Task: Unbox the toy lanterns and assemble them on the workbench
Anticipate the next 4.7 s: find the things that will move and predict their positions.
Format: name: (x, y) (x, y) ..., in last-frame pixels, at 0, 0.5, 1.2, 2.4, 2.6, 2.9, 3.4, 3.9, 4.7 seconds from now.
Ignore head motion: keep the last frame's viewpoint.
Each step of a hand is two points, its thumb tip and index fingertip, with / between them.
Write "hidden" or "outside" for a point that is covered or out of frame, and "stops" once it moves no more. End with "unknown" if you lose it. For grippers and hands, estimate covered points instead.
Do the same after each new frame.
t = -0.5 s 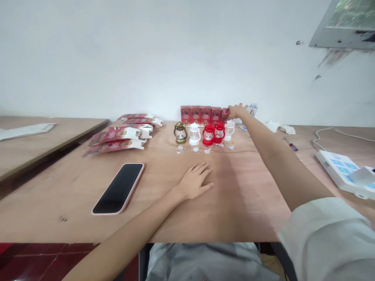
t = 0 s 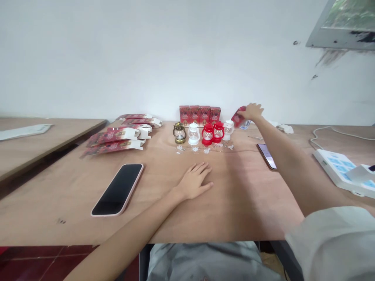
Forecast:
red lantern box: (240, 117) (218, 149) (212, 160) (209, 157) (211, 159) (206, 153) (193, 149) (200, 160) (202, 164)
gold toy lantern: hidden hidden hidden hidden hidden (231, 154) (238, 159) (243, 159) (243, 159)
left hand: (213, 184)/(213, 170) (207, 164)/(202, 154) (202, 161)/(200, 157) (196, 157)/(196, 156) (201, 162)/(196, 154) (196, 157)/(190, 148) (193, 162)/(180, 141) (208, 173)/(207, 156) (212, 179)/(209, 156)
right hand: (238, 112)/(250, 105) (234, 138)/(236, 137) (228, 156)/(223, 149) (228, 156)/(230, 166) (224, 159)/(223, 158) (232, 152)/(230, 153) (242, 144)/(241, 146) (216, 173)/(214, 164) (219, 175)/(221, 166)

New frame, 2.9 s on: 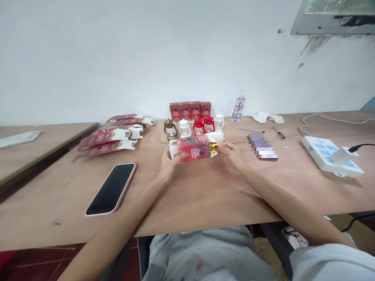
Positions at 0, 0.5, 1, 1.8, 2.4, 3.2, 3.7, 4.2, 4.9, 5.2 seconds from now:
red lantern box: (192, 148) (177, 145) (185, 155) (188, 159) (187, 161) (186, 162) (136, 139) (201, 163) (192, 165) (189, 158)
left hand: (184, 153)/(178, 145) (181, 158)/(164, 138) (196, 167)/(193, 151) (200, 173)/(196, 151) (200, 175)/(199, 153) (199, 173)/(198, 153) (151, 139)/(150, 132) (199, 176)/(193, 144) (189, 182)/(184, 171) (191, 160)/(185, 159)
right hand: (219, 145)/(218, 147) (227, 137)/(228, 139) (203, 167)/(201, 158) (207, 169)/(208, 160) (204, 166)/(199, 157) (206, 167)/(195, 158) (211, 165)/(206, 152) (198, 181)/(196, 159) (198, 183)/(195, 164) (197, 181)/(193, 166)

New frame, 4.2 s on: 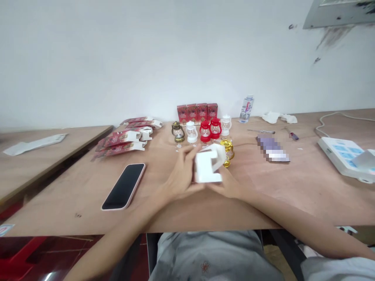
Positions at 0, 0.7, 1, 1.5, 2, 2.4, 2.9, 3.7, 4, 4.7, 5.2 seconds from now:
red lantern box: (207, 164) (198, 166) (195, 159) (197, 167) (186, 149) (118, 104) (133, 130) (153, 137) stops
gold toy lantern: (227, 152) (227, 152) (227, 152) (227, 152) (227, 152) (227, 152) (222, 154) (203, 157) (198, 153) (201, 160) (201, 161)
left hand: (205, 177)/(199, 145) (195, 182)/(190, 171) (197, 161)/(191, 159) (196, 163)/(203, 156) (186, 154)/(178, 148) (124, 117)/(110, 111) (130, 136)/(131, 128) (206, 167)/(200, 157) (196, 158)/(191, 155) (193, 156)/(191, 161) (193, 158)/(192, 166)
right hand: (204, 182)/(202, 159) (204, 184)/(201, 165) (203, 182)/(199, 166) (204, 174)/(203, 162) (206, 178)/(204, 166) (220, 166)/(212, 162) (219, 157)/(220, 141) (220, 156)/(221, 155) (219, 154)/(219, 158) (220, 151)/(223, 155) (220, 152)/(224, 154)

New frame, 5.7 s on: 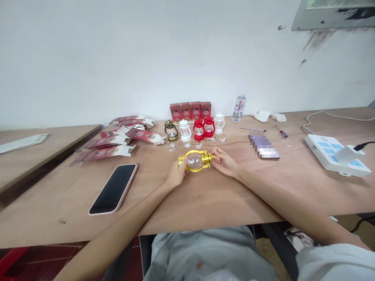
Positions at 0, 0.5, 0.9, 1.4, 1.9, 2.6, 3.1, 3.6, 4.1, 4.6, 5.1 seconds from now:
gold toy lantern: (196, 161) (194, 156) (187, 149) (182, 155) (187, 160) (189, 162) stops
left hand: (187, 158)/(187, 167) (190, 155)/(185, 157) (184, 153)/(178, 149) (190, 159)/(179, 151) (193, 165)/(188, 163) (195, 164)/(193, 158) (195, 163)/(193, 157) (195, 161)/(193, 156) (196, 161)/(195, 155) (195, 162)/(194, 154) (192, 164)/(193, 154)
right hand: (211, 152)/(216, 154) (219, 143)/(222, 146) (231, 136)/(231, 139) (231, 140)/(231, 140) (213, 149)/(210, 147) (195, 166)/(193, 168) (196, 166)/(195, 169) (197, 163)/(195, 166) (197, 162)/(195, 165) (199, 161)/(198, 164) (236, 132)/(235, 133)

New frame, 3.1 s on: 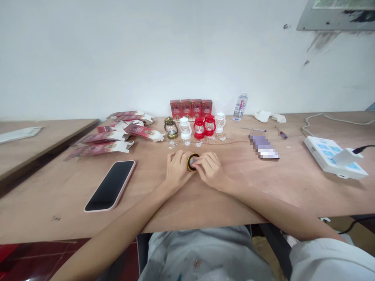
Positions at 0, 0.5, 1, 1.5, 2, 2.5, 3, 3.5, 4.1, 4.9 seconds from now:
right hand: (196, 165)/(195, 167) (198, 161)/(196, 165) (197, 161)/(195, 164) (200, 159)/(198, 162) (236, 131)/(236, 133) (232, 132)/(232, 132) (232, 132)/(230, 132) (199, 165)/(196, 165) (197, 165)/(196, 167) (205, 157)/(205, 157)

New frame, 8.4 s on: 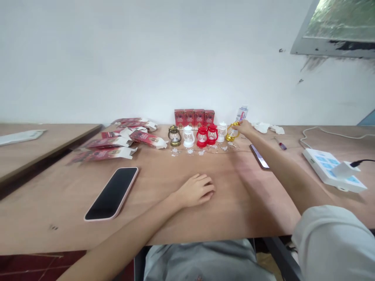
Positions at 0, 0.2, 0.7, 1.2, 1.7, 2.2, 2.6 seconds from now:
red lantern box: (209, 117) (209, 117) (207, 117) (212, 105) (207, 163) (203, 163) (203, 163)
left hand: (212, 194)/(212, 192) (212, 194)/(213, 192) (213, 194)/(214, 191) (211, 184)/(213, 180) (201, 163)/(195, 153) (195, 161)/(192, 156) (194, 159)/(190, 155)
right hand: (233, 127)/(236, 125) (229, 123)/(234, 118) (205, 119)/(208, 108) (210, 108)/(220, 96) (224, 160)/(222, 151) (230, 156)/(222, 152) (223, 161)/(222, 166)

